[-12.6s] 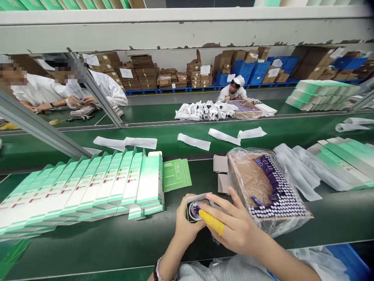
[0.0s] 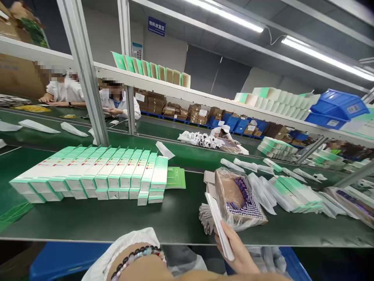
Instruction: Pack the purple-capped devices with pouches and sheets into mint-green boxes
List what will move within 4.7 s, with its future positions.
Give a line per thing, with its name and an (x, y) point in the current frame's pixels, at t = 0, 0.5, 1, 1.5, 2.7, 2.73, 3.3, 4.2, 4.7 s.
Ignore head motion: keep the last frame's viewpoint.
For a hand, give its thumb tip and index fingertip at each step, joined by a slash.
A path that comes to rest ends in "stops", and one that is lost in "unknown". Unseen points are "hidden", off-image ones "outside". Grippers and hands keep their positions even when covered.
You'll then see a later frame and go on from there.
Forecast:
stack of white sheets: hidden hidden (216, 202) (192, 198) (191, 180) (191, 180) (194, 182) (199, 183) (199, 183)

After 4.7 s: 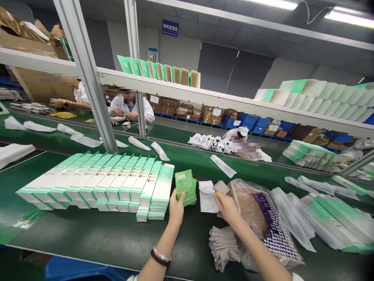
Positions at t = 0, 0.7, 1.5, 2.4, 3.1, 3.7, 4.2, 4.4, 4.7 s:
green leaflet: (185, 187) (222, 253) (202, 250) (201, 240) (202, 248) (192, 251) (199, 239) (201, 236) (204, 229)
white instruction sheet: (207, 195) (209, 248) (194, 251) (197, 246) (207, 257) (191, 253) (196, 239) (197, 235) (200, 228)
grey fabric pouch: hidden (225, 188) (226, 193) (228, 194) (211, 252) (194, 252) (199, 241) (200, 237) (203, 231)
device in white sleeve: hidden hidden hidden hidden hidden (204, 159) (198, 154) (205, 153) (226, 171)
left hand: (185, 192)/(185, 184) (212, 246)/(210, 231) (199, 251)/(193, 235) (196, 233)/(192, 223) (210, 244)/(205, 225) (194, 245)/(191, 232) unknown
right hand: (217, 199)/(215, 198) (216, 234)/(209, 214) (217, 195)/(215, 191) (230, 192)/(225, 190) (214, 243)/(206, 220) (198, 235)/(190, 220) (197, 155)/(199, 153) (202, 153)/(203, 152) (231, 151)/(230, 156)

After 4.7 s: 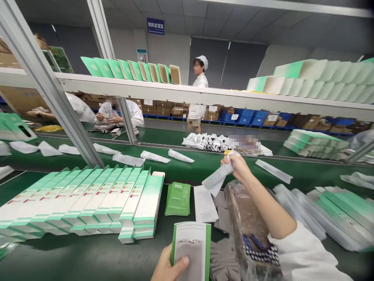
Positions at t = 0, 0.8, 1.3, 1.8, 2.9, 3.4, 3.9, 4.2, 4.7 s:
green leaflet: (195, 251) outside (185, 267) (187, 261) hidden hidden (212, 254) (212, 230) (197, 228)
white instruction sheet: (191, 250) outside (184, 274) (185, 264) hidden hidden hidden hidden hidden
grey fabric pouch: (189, 260) outside (184, 272) hidden hidden hidden hidden hidden hidden
device in white sleeve: (219, 176) (197, 273) outside outside hidden hidden (221, 265) (204, 271) (203, 242)
mint-green box: hidden hidden hidden outside (7, 207) (1, 204) outside (141, 275) (172, 269)
left hand: (185, 251)/(185, 243) outside (183, 263)/(185, 247) (180, 259)/(181, 237) (27, 193)/(14, 200) (27, 194)/(19, 200) outside outside/(134, 252) outside/(165, 249)
right hand: (223, 152)/(222, 158) (209, 236)/(200, 232) (218, 254)/(214, 225) (194, 247)/(199, 223) unknown

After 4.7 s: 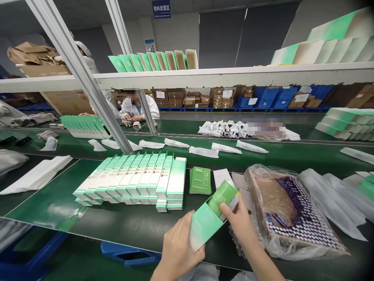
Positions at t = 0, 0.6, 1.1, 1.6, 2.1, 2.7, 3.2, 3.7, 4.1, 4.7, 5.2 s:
device in white sleeve: (231, 205) (211, 220) (214, 218) (216, 219) (218, 218) hidden hidden hidden hidden hidden hidden
mint-green box: (205, 225) (211, 218) (217, 217) (218, 217) (220, 217) (223, 218) (225, 224) (224, 224) (225, 224) (224, 220) (237, 155)
purple batteries: hidden hidden hidden (280, 201) (261, 197) (223, 217) hidden hidden hidden hidden hidden
left hand: (198, 240)/(197, 212) (222, 233)/(215, 206) (224, 230)/(218, 206) (222, 230)/(216, 210) (228, 232)/(220, 209) (213, 216)/(217, 206) (228, 250)/(220, 228) (227, 231)/(223, 226) (224, 234)/(225, 229) (218, 236)/(222, 229) (210, 226)/(214, 225)
right hand: (222, 200)/(225, 187) (215, 230)/(208, 205) (220, 224)/(212, 215) (275, 203)/(273, 202) (259, 204)/(256, 191) (231, 216)/(225, 204) (235, 229)/(227, 219) (233, 230)/(227, 220) (234, 231)/(226, 220) (229, 230)/(220, 218) (243, 152)/(244, 152)

